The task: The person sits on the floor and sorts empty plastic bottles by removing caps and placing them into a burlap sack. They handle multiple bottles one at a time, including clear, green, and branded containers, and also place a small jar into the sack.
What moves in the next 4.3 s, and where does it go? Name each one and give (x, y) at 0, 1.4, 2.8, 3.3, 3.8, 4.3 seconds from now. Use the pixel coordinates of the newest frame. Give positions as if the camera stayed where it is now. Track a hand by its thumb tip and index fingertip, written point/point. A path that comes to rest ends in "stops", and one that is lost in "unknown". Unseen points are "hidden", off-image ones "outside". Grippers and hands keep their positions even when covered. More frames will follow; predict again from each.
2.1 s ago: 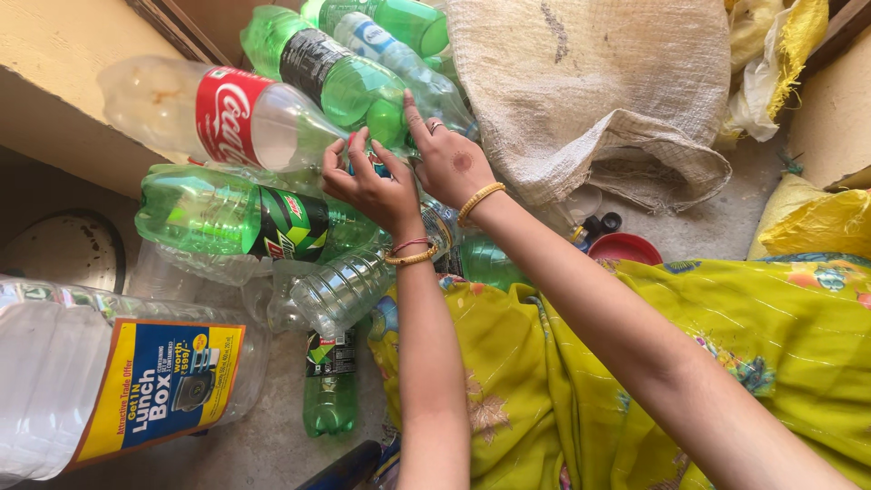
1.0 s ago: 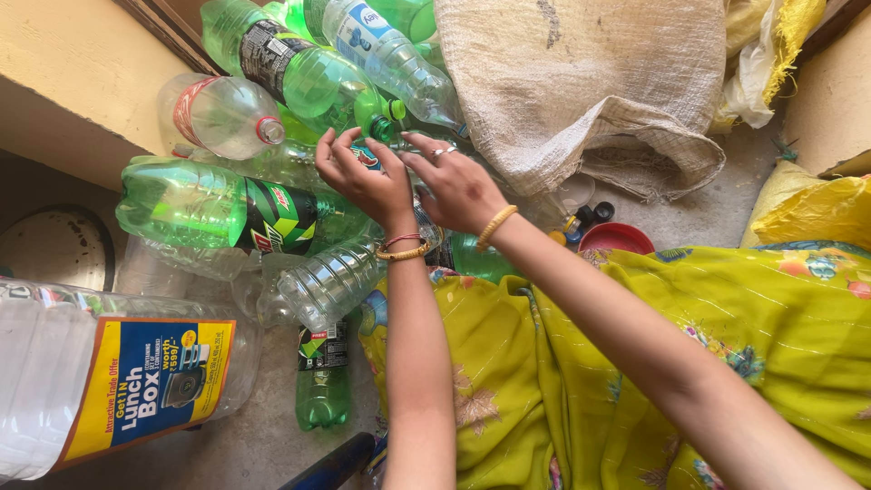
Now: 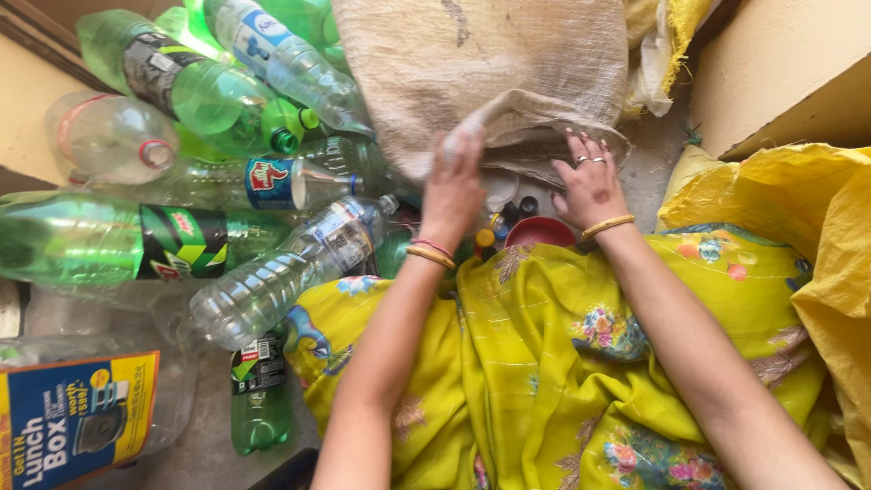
white woven sack: (483, 82) (494, 81) (525, 66) (532, 70) (502, 84) (507, 71)
left hand: (478, 181)/(476, 154) (475, 181)/(485, 163) (525, 38)/(534, 30) (477, 10)/outside (469, 101)/(468, 41) (403, 56)/(392, 26)
right hand: (557, 196)/(555, 163) (565, 169)/(572, 125) (584, 113)/(636, 25) (633, 78)/(621, 58) (626, 78)/(601, 79) (570, 113)/(570, 89)

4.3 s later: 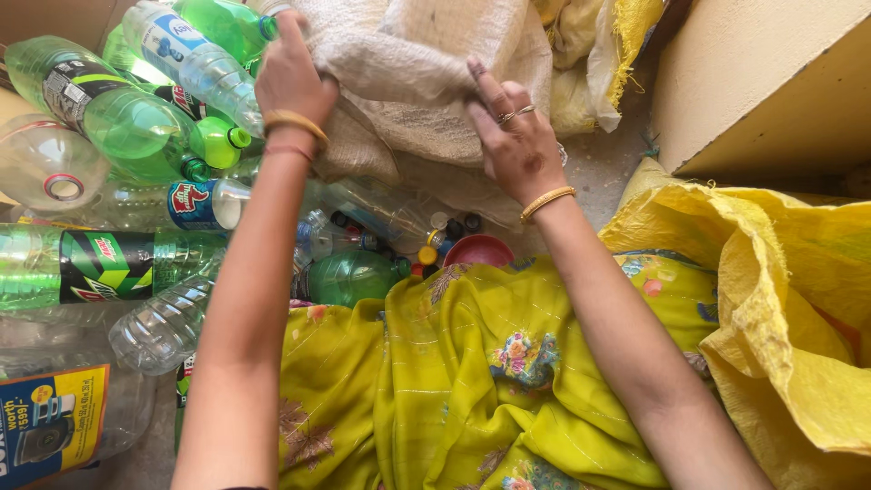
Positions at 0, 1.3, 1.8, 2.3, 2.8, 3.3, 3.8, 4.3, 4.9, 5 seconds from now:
clear Mirinda bottle with orange label: hidden hidden hidden (407, 149) (407, 154) (441, 197) (455, 217) (479, 209) (444, 215) (437, 218)
white woven sack: (429, 82) (430, 84) (428, 93) (427, 95) (434, 94) stops
left hand: (314, 68)/(302, 37) (381, 103)/(375, 106) (412, 121)/(393, 123) (420, 233)/(403, 220) (445, 224)/(431, 177) (364, 224)/(352, 194) (347, 217)/(353, 199) (367, 208)/(366, 210) (367, 225)/(354, 178) (375, 245)/(346, 179)
right hand: (482, 131)/(474, 107) (467, 182)/(462, 119) (468, 186)/(466, 126) (469, 195)/(468, 136) (459, 206)/(455, 154) (465, 237)/(456, 149) (500, 249)/(494, 155) (515, 237)/(501, 169) (466, 254)/(454, 178) (460, 259)/(444, 181)

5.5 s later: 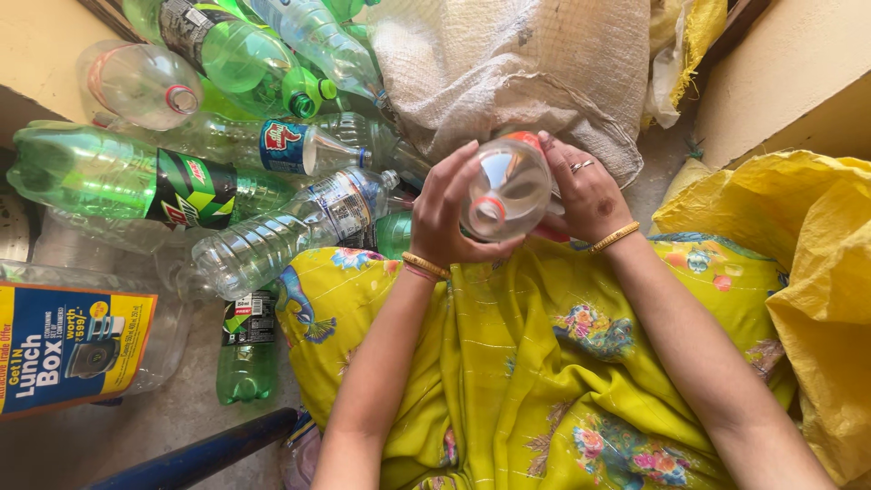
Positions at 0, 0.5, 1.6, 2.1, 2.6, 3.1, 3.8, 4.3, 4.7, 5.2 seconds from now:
clear Mirinda bottle with orange label: (512, 180) (493, 169) (494, 168) (458, 174) (323, 106) (296, 53) (294, 44) (288, 28) (300, 41) (281, 25)
green bottle with black label and dark green neck: (220, 45) (220, 45) (220, 45) (220, 45) (182, 45) (188, 48) stops
left hand: (520, 230)/(472, 162) (498, 247)/(477, 197) (495, 266)/(490, 214) (342, 126)/(330, 80) (261, 115)/(253, 96) (250, 108)/(245, 94) (288, 109)/(274, 97) (325, 119)/(308, 96) (345, 135)/(308, 85) (339, 133)/(306, 83)
right hand: (535, 208)/(546, 139) (504, 226)/(529, 132) (487, 263)/(520, 202) (507, 276)/(534, 246) (349, 211)/(381, 151) (352, 141)/(347, 86) (357, 141)/(369, 99) (358, 140)/(344, 103) (369, 159)/(383, 107) (363, 122)/(372, 118)

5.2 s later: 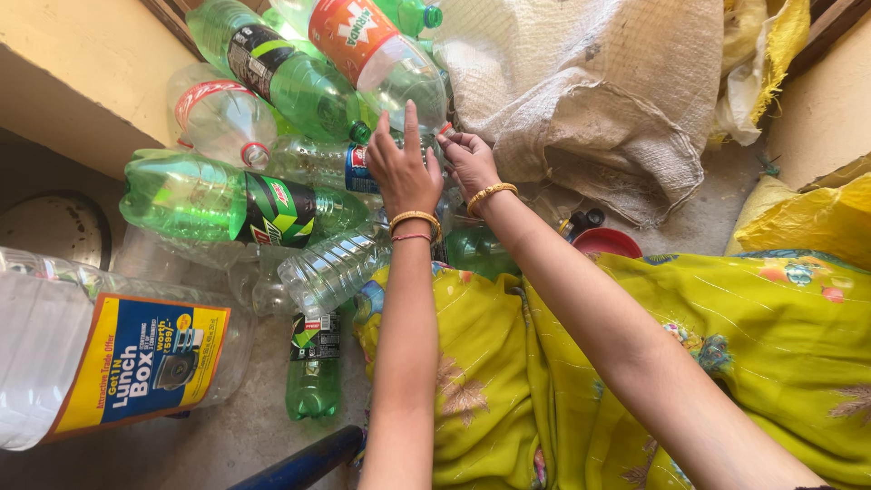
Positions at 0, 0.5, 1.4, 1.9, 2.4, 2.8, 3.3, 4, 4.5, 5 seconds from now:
clear Mirinda bottle with orange label: (365, 48) (331, 18) (335, 26) (346, 33) (419, 83) stops
white woven sack: (588, 102) (588, 102) (588, 102) (588, 102) (588, 102) (603, 82) (609, 76) (620, 70) (608, 70) (585, 74)
left hand: (430, 150)/(408, 102) (409, 138)/(375, 107) (391, 132)/(344, 111) (417, 151)/(386, 131) (487, 152)/(468, 132) (624, 179)/(632, 148) (603, 147)/(624, 108) (590, 112)/(606, 103) (561, 128)/(558, 75) (581, 116)/(561, 64)
right hand: (443, 140)/(450, 136) (422, 73)/(427, 74) (418, 104)/(418, 90) (429, 138)/(441, 100) (503, 173)/(499, 157) (672, 208)/(669, 180) (656, 224)/(655, 193) (673, 164)/(719, 105) (690, 160)/(726, 107) (673, 176)/(696, 149)

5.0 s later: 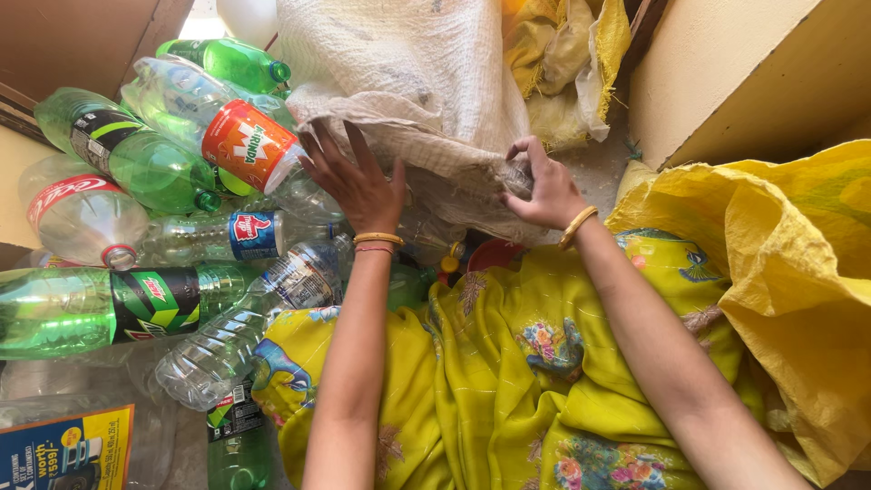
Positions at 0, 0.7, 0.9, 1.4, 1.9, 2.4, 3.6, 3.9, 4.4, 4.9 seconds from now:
white woven sack: (406, 109) (425, 111) (442, 105) (455, 96) (452, 102) (448, 83) (456, 88) (457, 90) (456, 87) (442, 159)
left hand: (402, 154)/(347, 121) (402, 77)/(400, 34) (420, 126)/(425, 106) (403, 71)/(397, 45) (428, 92)/(444, 75) (458, 108)/(477, 91) (470, 85)/(486, 77) (474, 76)/(481, 64) (488, 98)/(493, 80) (471, 192)/(430, 121)
right hand: (508, 189)/(521, 160) (522, 183)/(499, 168) (572, 142)/(579, 104) (559, 115)/(551, 71) (531, 120)/(509, 92) (494, 95)/(512, 62) (501, 85)/(521, 28) (508, 68)/(490, 50) (510, 81)/(493, 47) (491, 121)/(484, 85)

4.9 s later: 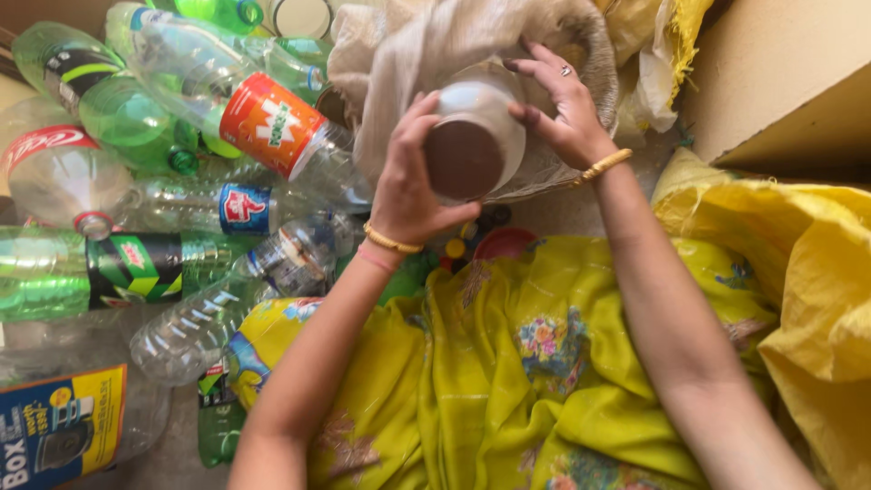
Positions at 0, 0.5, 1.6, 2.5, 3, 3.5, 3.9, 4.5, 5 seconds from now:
small clear jar with brown lid: (474, 136) (481, 252) (492, 234) (487, 229) (495, 226) (561, 215) (548, 230) (536, 222) (548, 226)
left hand: (479, 200)/(435, 116) (464, 288)/(443, 203) (485, 256)/(468, 209) (490, 241)/(465, 199) (497, 223)/(474, 190) (576, 241)/(570, 179) (529, 268)/(567, 213) (536, 258)/(545, 214) (563, 251)/(566, 202)
right hand: (513, 112)/(510, 63) (499, 303)/(501, 188) (489, 267)/(498, 191) (491, 264)/(505, 185) (490, 263)/(519, 185) (539, 262)/(563, 159) (536, 277)/(551, 168) (518, 264)/(548, 170) (518, 261)/(558, 176)

